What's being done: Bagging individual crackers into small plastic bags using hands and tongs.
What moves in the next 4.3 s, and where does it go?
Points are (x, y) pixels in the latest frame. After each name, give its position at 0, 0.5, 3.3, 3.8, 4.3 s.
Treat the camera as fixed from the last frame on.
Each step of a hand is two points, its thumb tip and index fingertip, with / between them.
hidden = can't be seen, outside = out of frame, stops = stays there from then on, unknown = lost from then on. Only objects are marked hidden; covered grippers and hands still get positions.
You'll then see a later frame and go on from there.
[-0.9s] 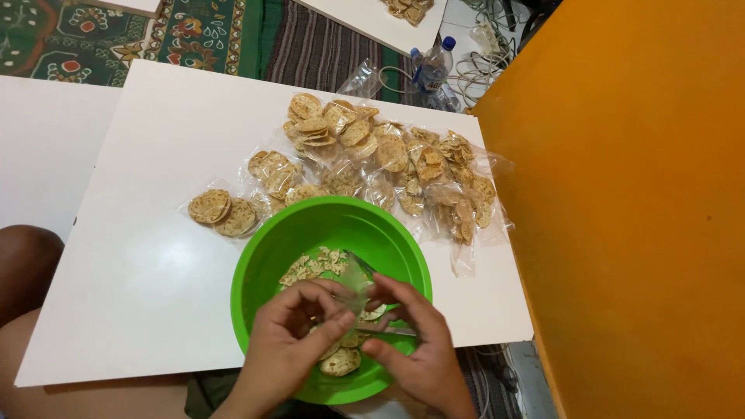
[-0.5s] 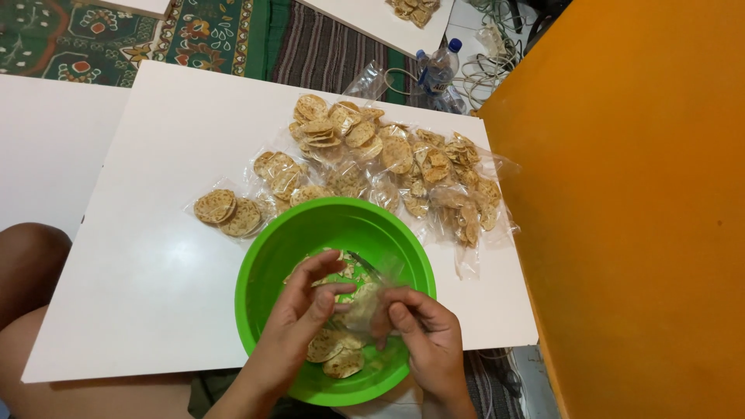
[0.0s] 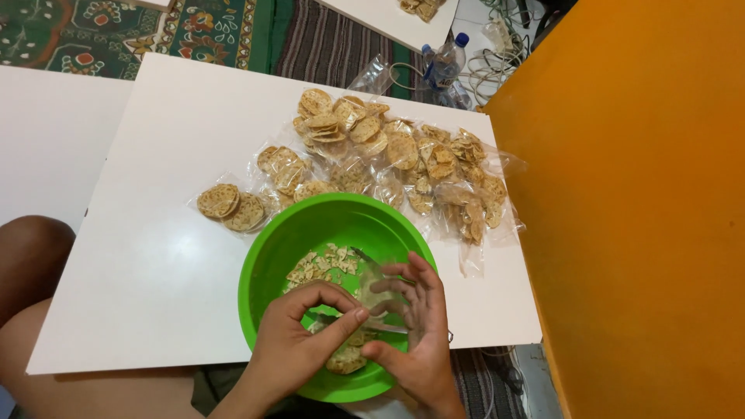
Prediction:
small clear plastic bag: (380, 298) (375, 318) hidden hidden (322, 314)
left hand: (357, 321)/(353, 320) (341, 341)/(323, 345) unknown
right hand: (358, 349)/(409, 251) (424, 297)/(407, 264) unknown

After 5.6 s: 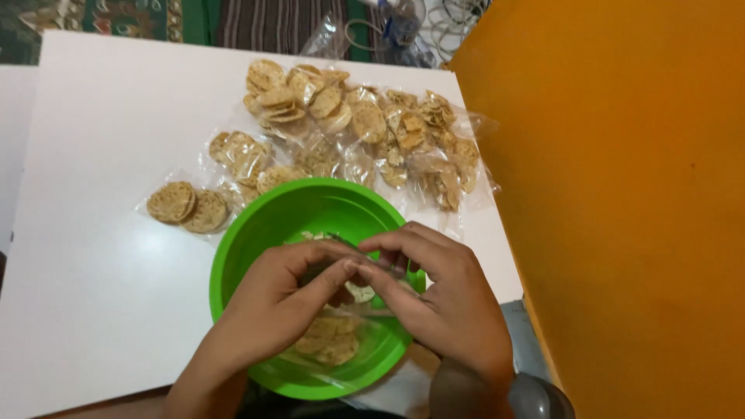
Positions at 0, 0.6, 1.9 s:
small clear plastic bag: (355, 291) (330, 253) (275, 266)
left hand: outside/(361, 363) (314, 245)/(323, 236) (305, 259)/(315, 245)
right hand: (382, 406)/(373, 396) (359, 233)/(352, 223) (322, 280)/(313, 278)

